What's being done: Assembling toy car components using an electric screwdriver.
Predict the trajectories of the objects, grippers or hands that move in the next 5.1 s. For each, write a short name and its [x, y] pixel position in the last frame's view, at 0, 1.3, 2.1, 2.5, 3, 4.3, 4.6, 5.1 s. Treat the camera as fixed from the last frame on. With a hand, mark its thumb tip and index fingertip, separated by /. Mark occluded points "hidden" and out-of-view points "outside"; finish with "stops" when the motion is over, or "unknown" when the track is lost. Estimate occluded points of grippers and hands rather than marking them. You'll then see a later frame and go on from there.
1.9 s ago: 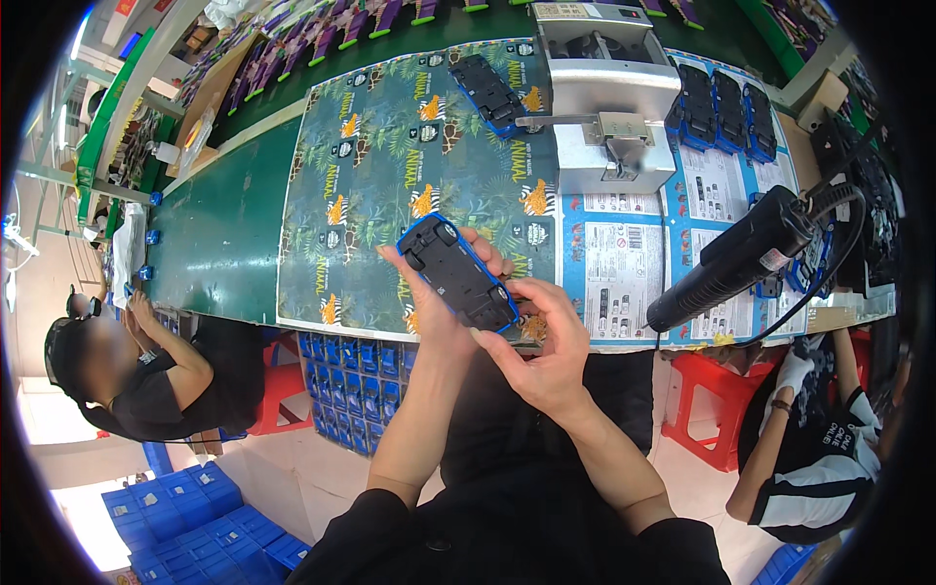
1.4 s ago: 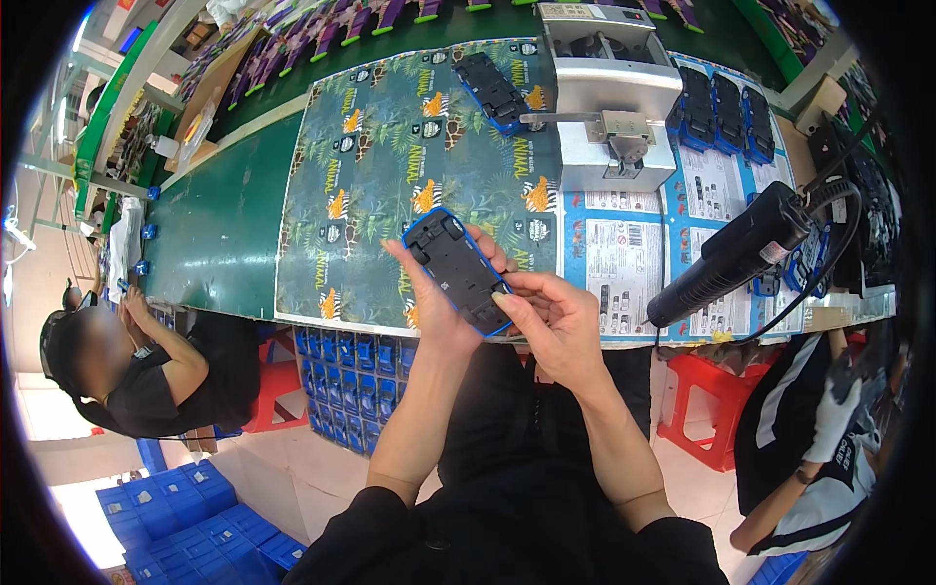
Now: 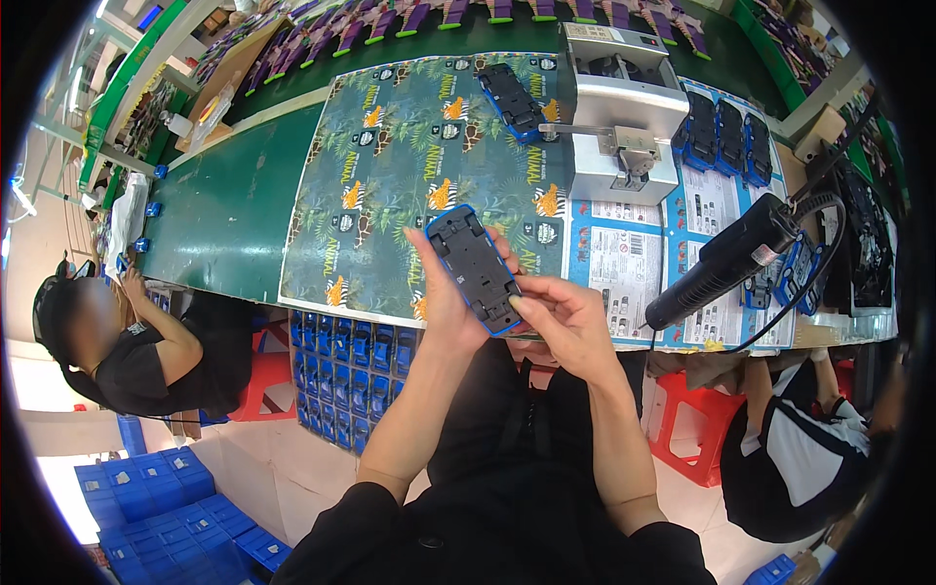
blue toy car with black underside: [475, 271] [486, 264] [263, 214] [236, 221] [568, 263] [250, 208] [443, 212] [431, 256]
left hand: [408, 233]/[491, 242] [411, 222]/[496, 231] [293, 253]/[254, 185] [260, 229]/[218, 205] [584, 312]/[563, 250] [271, 220]/[243, 195] [470, 252]/[446, 199] [369, 217]/[458, 227]
right hand: [519, 306]/[512, 286] [538, 287]/[525, 290] [581, 279]/[566, 265] [586, 281]/[568, 269] [619, 295]/[613, 274] [577, 302]/[569, 290] [586, 298]/[576, 287] [535, 317]/[549, 285]

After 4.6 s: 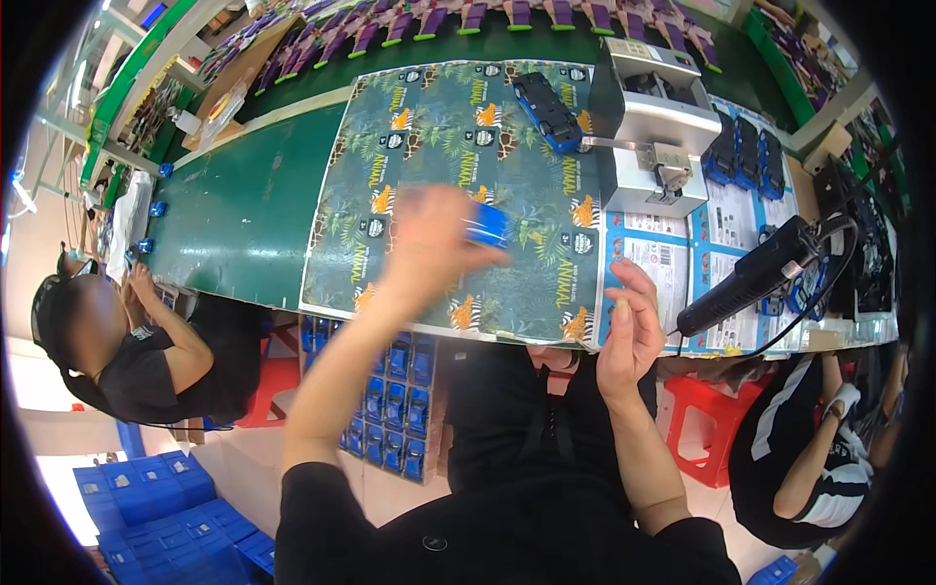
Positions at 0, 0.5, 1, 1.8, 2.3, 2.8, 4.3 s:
blue toy car with black underside: [468, 221] [474, 270] [484, 268] [482, 264] [487, 260] [321, 365] [260, 213]
left hand: [495, 261]/[472, 208] [398, 227]/[490, 238] [414, 227]/[498, 239] [425, 217]/[496, 232] [435, 214]/[495, 227] [289, 342]/[335, 340] [312, 221]/[259, 200]
right hand: [618, 307]/[607, 296] [570, 327]/[587, 296] [535, 333]/[530, 295] [546, 331]/[544, 305] [549, 328]/[548, 300] [583, 317]/[586, 283] [559, 318]/[556, 297]

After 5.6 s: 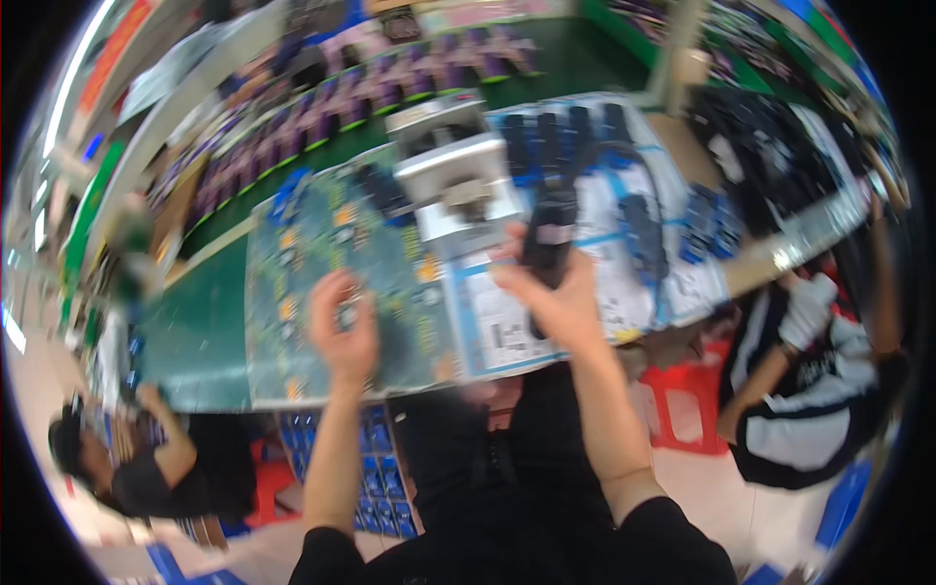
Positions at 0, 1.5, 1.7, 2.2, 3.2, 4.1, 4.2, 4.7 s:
blue toy car with black underside: [641, 237] [408, 326] [411, 331] [419, 322] [438, 333] stops
black electric screwdriver: [550, 241] [620, 232] [588, 181] [493, 144] [492, 268] [565, 143] [573, 98] [563, 157]
left hand: [367, 297]/[354, 278] [424, 282]/[450, 282] [421, 298]/[438, 294] [433, 298]/[444, 290] [463, 305]/[464, 293] [472, 310]/[472, 293] [474, 312]/[474, 294] [471, 314]/[464, 290]
right hand: [516, 273]/[543, 225] [621, 220]/[636, 173] [534, 154]/[548, 124] [423, 153]/[444, 145] [433, 259]/[447, 240] [577, 82]/[555, 101] [589, 32]/[578, 56] [503, 127]/[524, 126]

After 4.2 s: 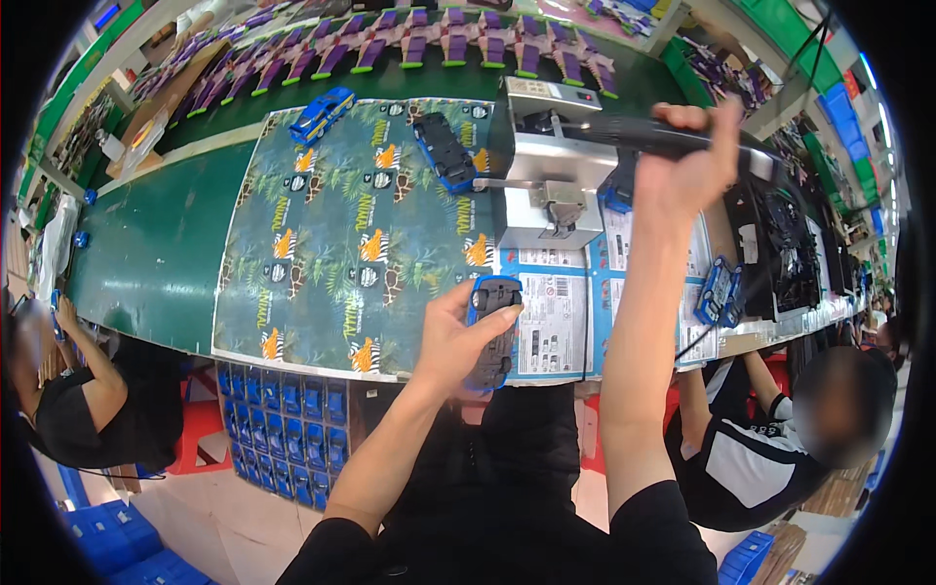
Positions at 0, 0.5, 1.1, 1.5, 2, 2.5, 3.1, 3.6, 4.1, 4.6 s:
blue toy car with black underside: [490, 332] [498, 326] [503, 347] [482, 343] [558, 336] [591, 380] [526, 319] [524, 294] [457, 338] [466, 343]
black electric screwdriver: [680, 146] [684, 206] [679, 227] [636, 287] [619, 300] [628, 305] [692, 182] [661, 171] [666, 334] [613, 350]
left hand: [514, 313]/[512, 292] [505, 313]/[498, 284] [507, 312]/[503, 286] [505, 312]/[503, 290] [500, 320]/[497, 293] [487, 314]/[486, 287] [481, 314]/[474, 267] [489, 316]/[483, 265] [494, 306]/[485, 265] [496, 304]/[484, 271]
right hand: [735, 109]/[713, 121] [663, 160]/[674, 166] [671, 184]/[666, 196] [622, 263]/[629, 255] [540, 288]/[573, 282] [556, 296]/[585, 287] [660, 145]/[664, 152] [591, 144]/[614, 155] [687, 340]/[665, 311] [554, 358]/[573, 333]

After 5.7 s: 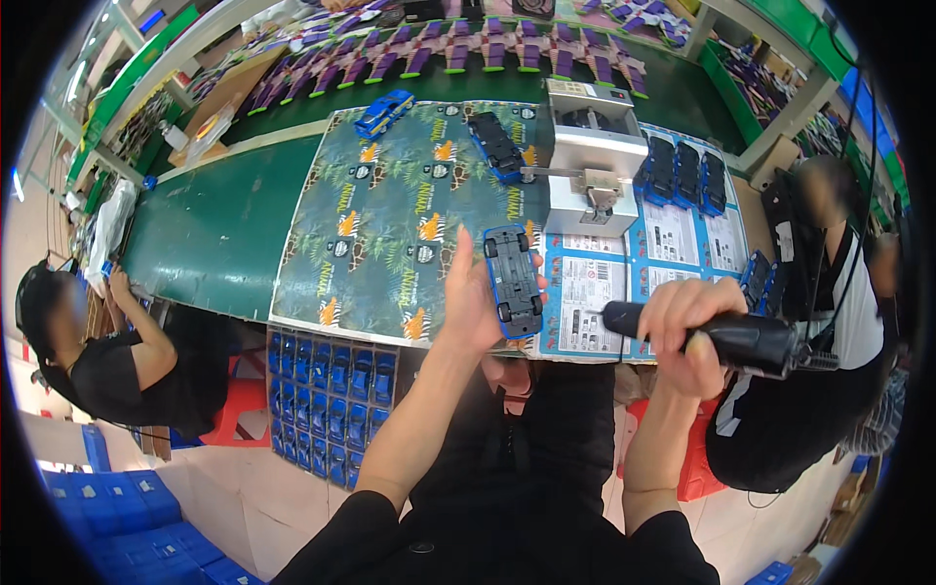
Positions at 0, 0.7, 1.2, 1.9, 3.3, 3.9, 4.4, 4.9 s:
blue toy car with black underside: [513, 282] [278, 231] [179, 198] hidden hidden hidden hidden hidden
blue toy car with black underside: [658, 170] [658, 170] [658, 170] [648, 178] [497, 292] [515, 300] [505, 302] [537, 293]
black electric screwdriver: [702, 333] [689, 294] [710, 312] [730, 313] [658, 136] [639, 249] [602, 252] [638, 263]
left hand: [463, 233]/[529, 241] [334, 257]/[316, 199] [572, 253]/[581, 230] [662, 188]/[653, 144] [505, 263]/[508, 256] [530, 280]/[528, 263] [529, 285]/[525, 263] [547, 269]/[543, 256]
right hand: [691, 346]/[699, 318] [655, 275]/[672, 273] [677, 291]/[692, 289] [687, 309]/[706, 298] [608, 115]/[627, 136] [620, 224]/[631, 216] [565, 234]/[598, 229] [659, 241]/[653, 245]

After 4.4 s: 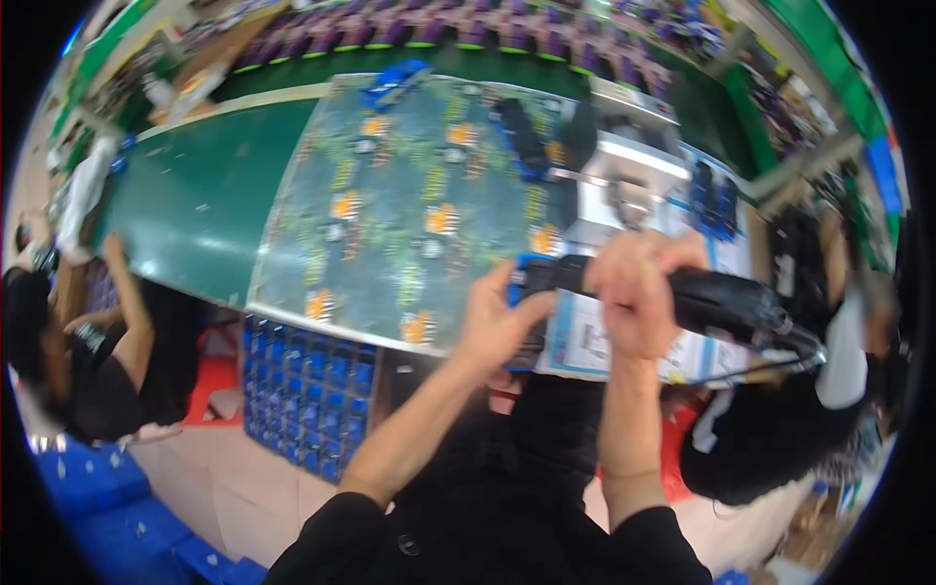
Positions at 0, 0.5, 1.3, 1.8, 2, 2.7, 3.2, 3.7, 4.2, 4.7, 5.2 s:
blue toy car with black underside: [526, 310] [559, 307] [512, 277] [521, 278] [519, 280] [524, 277] [477, 238] [188, 174] hidden hidden hidden
blue toy car with black underside: [760, 319] [760, 319] [760, 319] [760, 319] [760, 319] [760, 319] [760, 319] [760, 319] [760, 319] [744, 318] [583, 309]
black electric screwdriver: [665, 295] [696, 312] [724, 179] [684, 338] [656, 327] [658, 347] [698, 336] [694, 315] [718, 399] [733, 446] [779, 402]
left hand: [558, 298]/[556, 274] [578, 284]/[575, 268] [534, 285]/[520, 243] [540, 281]/[524, 240] [539, 280]/[525, 241] [541, 268]/[536, 246] [514, 299]/[517, 231] [263, 214]/[222, 195] [661, 333]/[678, 318] [753, 331]/[739, 294] [590, 269]/[597, 274]
right hand: [635, 270]/[662, 268] [724, 297]/[713, 296] [687, 144]/[699, 164] [682, 336]/[671, 314] [602, 320]/[628, 310] [602, 348]/[631, 337] [695, 313]/[700, 311] [697, 288]/[697, 291] [664, 412]/[685, 399] [700, 478]/[711, 444] [772, 405]/[769, 384]

